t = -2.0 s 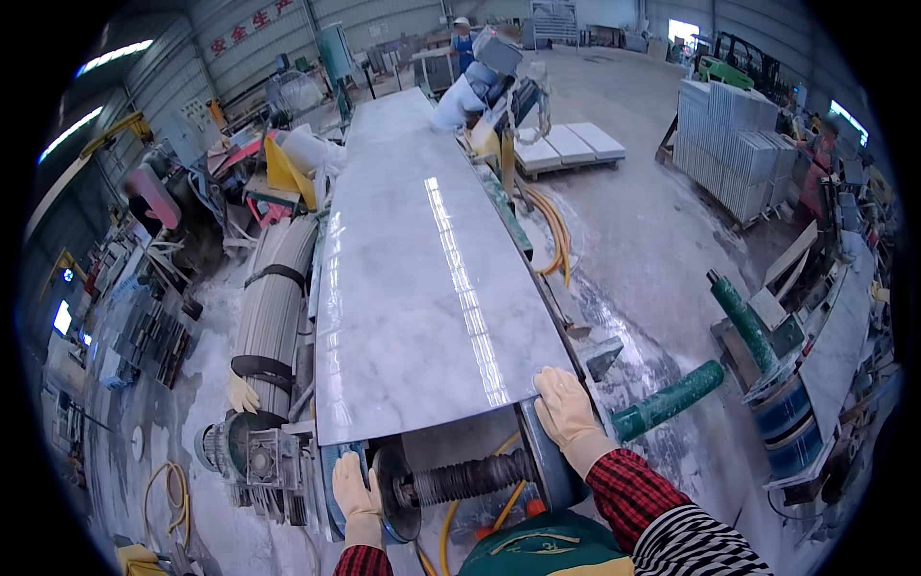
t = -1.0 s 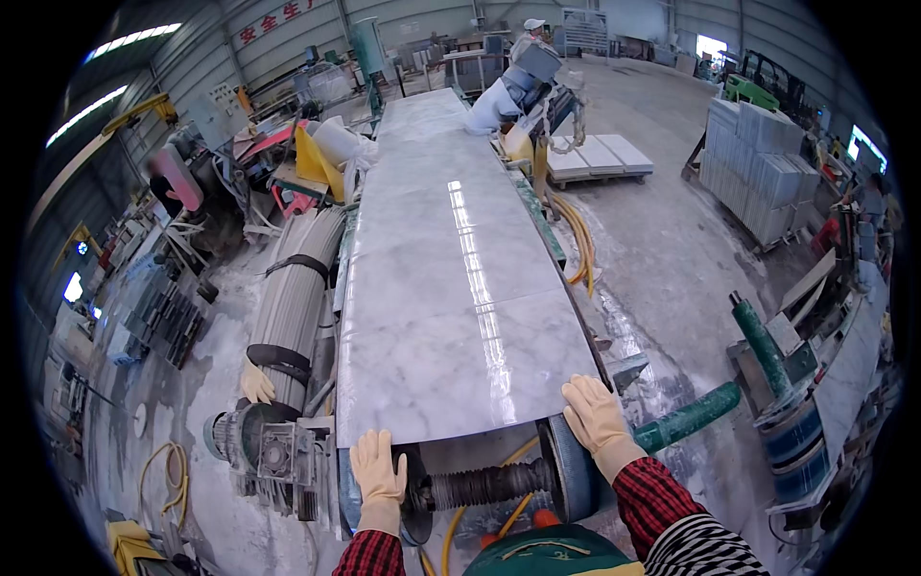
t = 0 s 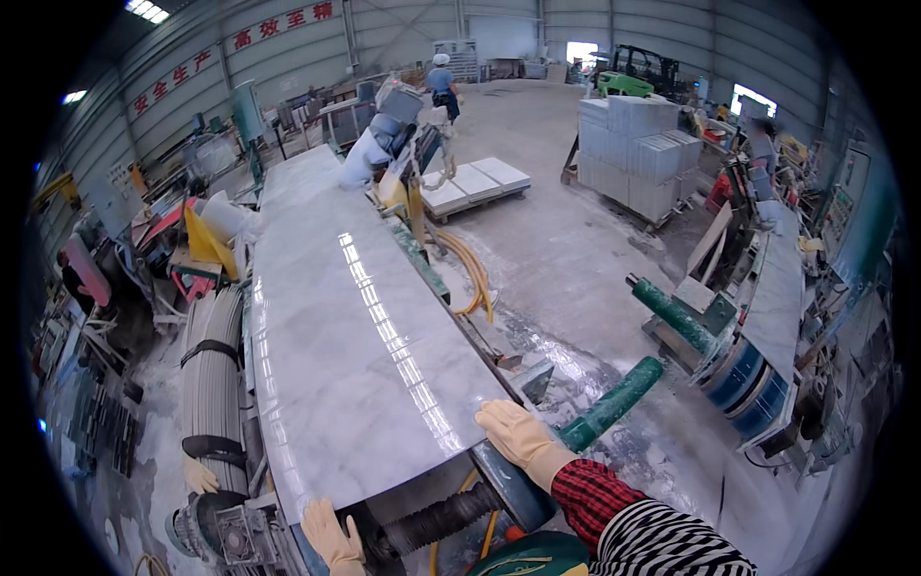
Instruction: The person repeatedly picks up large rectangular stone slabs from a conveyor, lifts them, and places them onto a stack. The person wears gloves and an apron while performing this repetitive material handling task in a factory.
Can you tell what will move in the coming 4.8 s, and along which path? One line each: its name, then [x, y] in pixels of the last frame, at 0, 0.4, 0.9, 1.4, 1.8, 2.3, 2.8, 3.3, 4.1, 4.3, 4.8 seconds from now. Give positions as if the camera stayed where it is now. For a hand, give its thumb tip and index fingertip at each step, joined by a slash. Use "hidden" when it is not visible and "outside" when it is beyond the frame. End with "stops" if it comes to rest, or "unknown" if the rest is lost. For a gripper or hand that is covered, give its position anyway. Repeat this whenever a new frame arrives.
left hand: [348, 522]/[324, 503] [349, 523]/[324, 505] [350, 525]/[327, 508] [351, 526]/[328, 510] [351, 530]/[330, 513] [353, 531]/[331, 514] [352, 534]/[331, 518] [353, 536]/[332, 521] [346, 535]/[328, 521] [338, 520]/[321, 504] [343, 521]/[326, 503]
right hand: [493, 430]/[485, 422] [494, 431]/[486, 423] [496, 434]/[487, 427] [499, 435]/[490, 428] [499, 436]/[491, 429] [501, 438]/[493, 430] [502, 441]/[495, 435] [504, 443]/[498, 437] [487, 437]/[488, 430] stops

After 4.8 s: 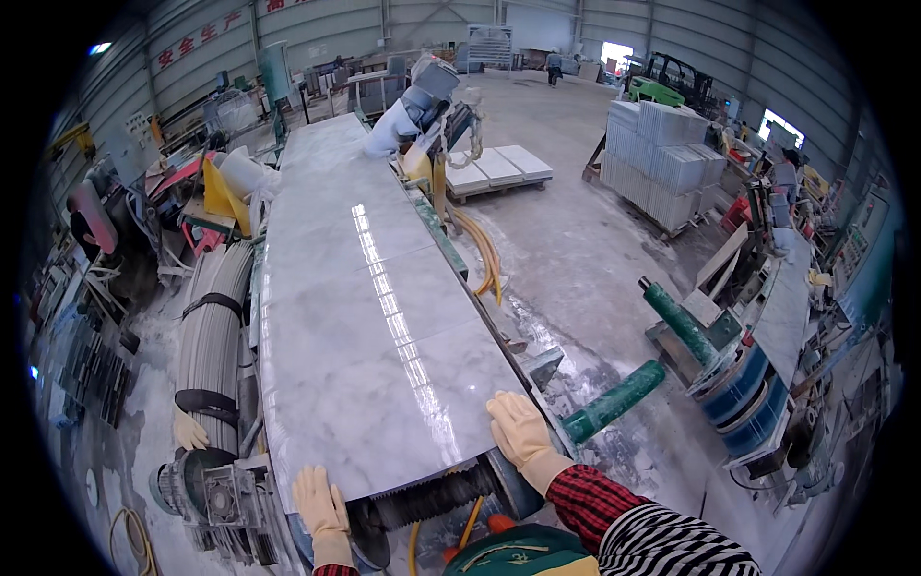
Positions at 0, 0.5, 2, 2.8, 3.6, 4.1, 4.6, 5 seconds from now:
white-grey polished marble slab: [386, 415] [386, 415] [386, 415] [422, 430] [427, 428] [420, 448] [402, 455] [402, 452]
left hand: [333, 490]/[319, 469] [335, 492]/[321, 473] [328, 496]/[316, 478] [404, 480]/[392, 456] [424, 479]/[407, 450] [412, 497]/[404, 449] [419, 495]/[419, 460] [420, 494]/[419, 464]
right hand: [498, 421]/[495, 407] [500, 420]/[495, 410] [500, 427]/[497, 418] [490, 435]/[484, 423] [521, 483]/[508, 471] [540, 476]/[533, 473] [543, 480]/[540, 479] [542, 479]/[541, 479]

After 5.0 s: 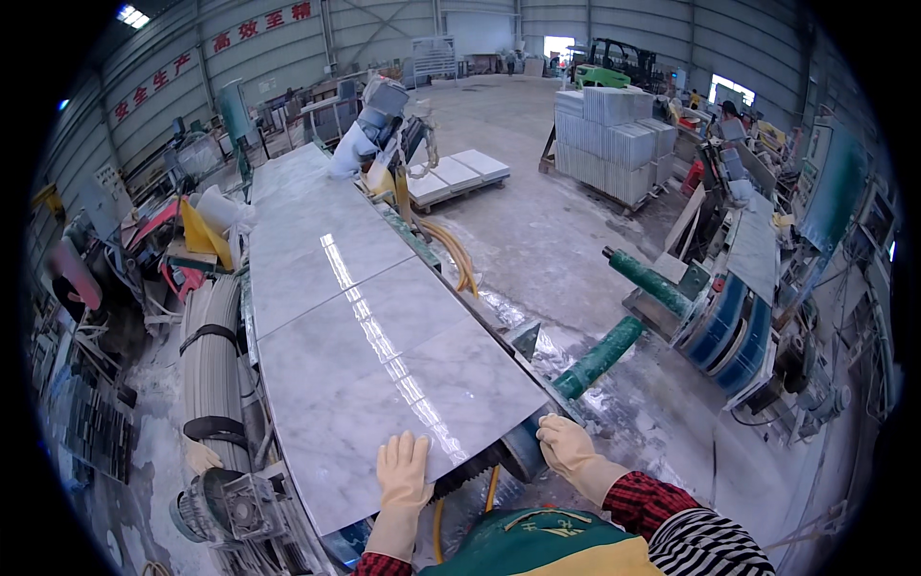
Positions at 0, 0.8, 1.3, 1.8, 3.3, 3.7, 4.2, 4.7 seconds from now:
white-grey polished marble slab: [407, 420] [419, 424] [427, 421] [429, 426] [429, 430] stops
left hand: [432, 474]/[425, 441] [415, 484]/[420, 442] [414, 482]/[422, 446] [418, 488]/[421, 448] [425, 493]/[427, 453] [429, 497]/[430, 457] [431, 501]/[432, 459] [431, 499]/[434, 462]
right hand: [544, 438]/[542, 438] [527, 434]/[517, 420] [530, 438]/[520, 421] [533, 439]/[523, 426] [543, 444]/[529, 430] [545, 446]/[531, 434] stops

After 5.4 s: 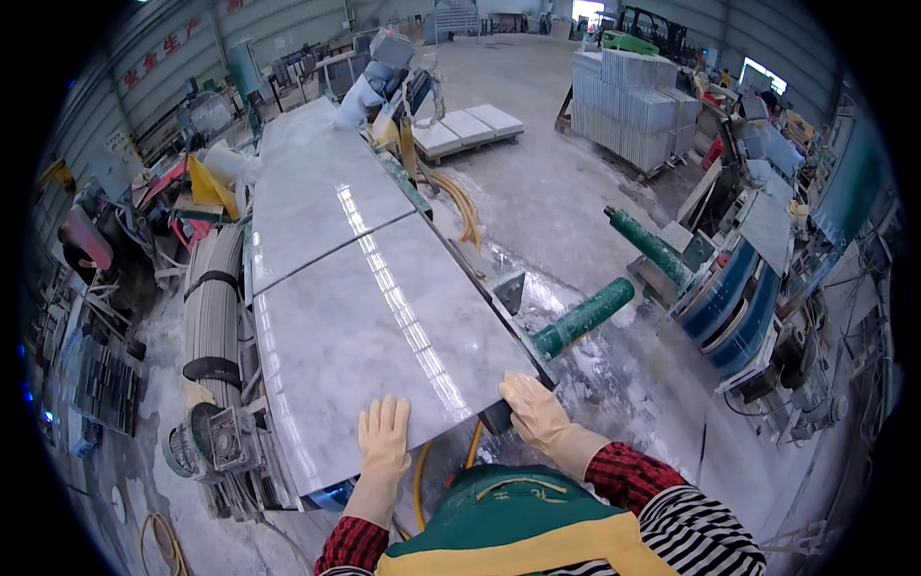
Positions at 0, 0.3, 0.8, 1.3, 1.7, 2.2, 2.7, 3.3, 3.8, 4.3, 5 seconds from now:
white-grey polished marble slab: [400, 382] [396, 381] [397, 390] [387, 388] [391, 386] [391, 389] [373, 344] [363, 324] [367, 339] [383, 364] [401, 367]
left hand: [402, 446]/[405, 405] [402, 445]/[406, 409] [405, 444]/[409, 415] [408, 443]/[411, 417] [407, 446]/[411, 417] [372, 453]/[382, 419] [300, 408]/[311, 381] [283, 370]/[279, 363] [283, 394]/[294, 372] [300, 414]/[321, 387] [314, 430]/[331, 400]
right hand: [518, 411]/[504, 390] [519, 414]/[506, 395] [518, 418]/[507, 397] [518, 422]/[508, 399] [517, 422]/[508, 400] [558, 409]/[556, 400] [569, 409]/[568, 400] [506, 414]/[497, 401] [498, 427]/[482, 408] [500, 434]/[481, 415] [506, 430]/[488, 414]

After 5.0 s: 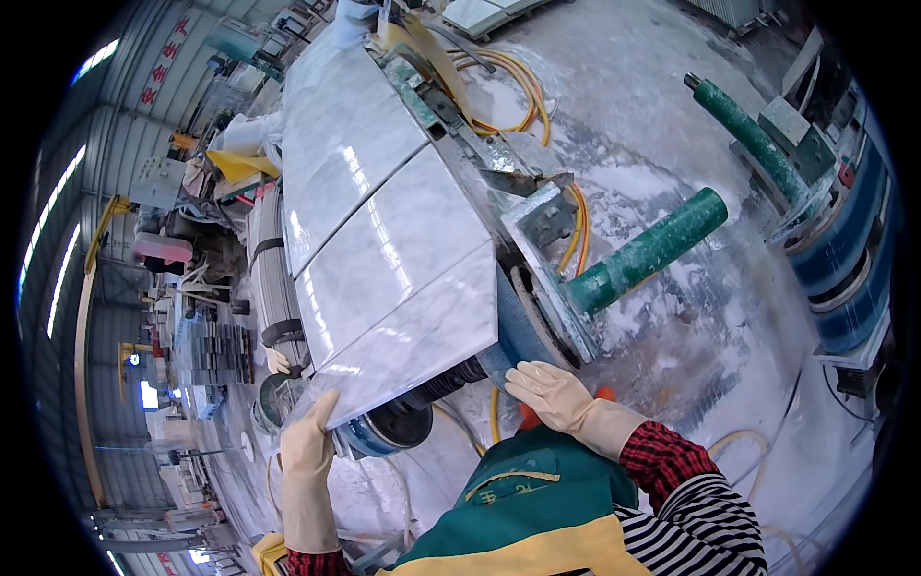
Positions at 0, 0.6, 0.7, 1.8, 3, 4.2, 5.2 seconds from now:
white-grey polished marble slab: [410, 338] [416, 351] [417, 350] [377, 398] [392, 365] [463, 373] [774, 301]
left hand: [323, 421]/[334, 393] [333, 430]/[343, 400] [334, 431]/[345, 400] [380, 445]/[380, 425] [394, 435]/[388, 427] [380, 373]/[369, 370] [698, 277]/[672, 287]
right hand: [532, 403]/[512, 384] [534, 404]/[516, 386] [534, 405]/[516, 386] [431, 405]/[442, 396] [467, 355]/[467, 352] [510, 412]/[513, 414] [820, 325]/[811, 328]

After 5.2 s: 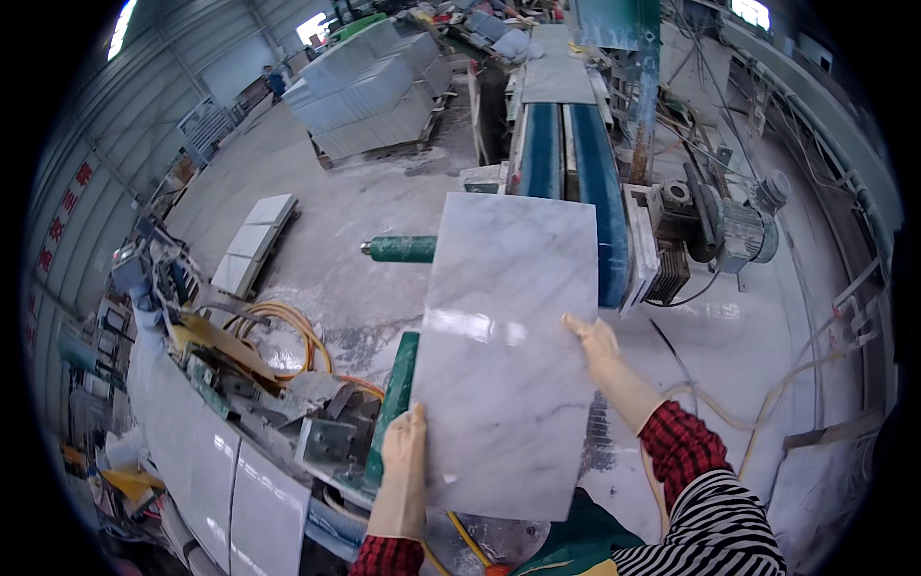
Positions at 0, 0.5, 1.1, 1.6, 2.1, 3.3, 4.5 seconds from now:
white-grey polished marble slab: [507, 353] [565, 313] [560, 277] [565, 201] [565, 179] [562, 133] [565, 125]
left hand: [419, 404]/[422, 420] [472, 356]/[465, 383] [489, 309]/[485, 325] [518, 259]/[503, 238] [549, 312]/[556, 284] [557, 208]/[567, 190] [504, 286]/[510, 263]
right hand: [567, 317]/[576, 320] [617, 324]/[606, 326] [617, 377]/[618, 391] [619, 286]/[613, 303] [575, 310]/[586, 283] [587, 207]/[585, 185] [597, 224]/[598, 210]

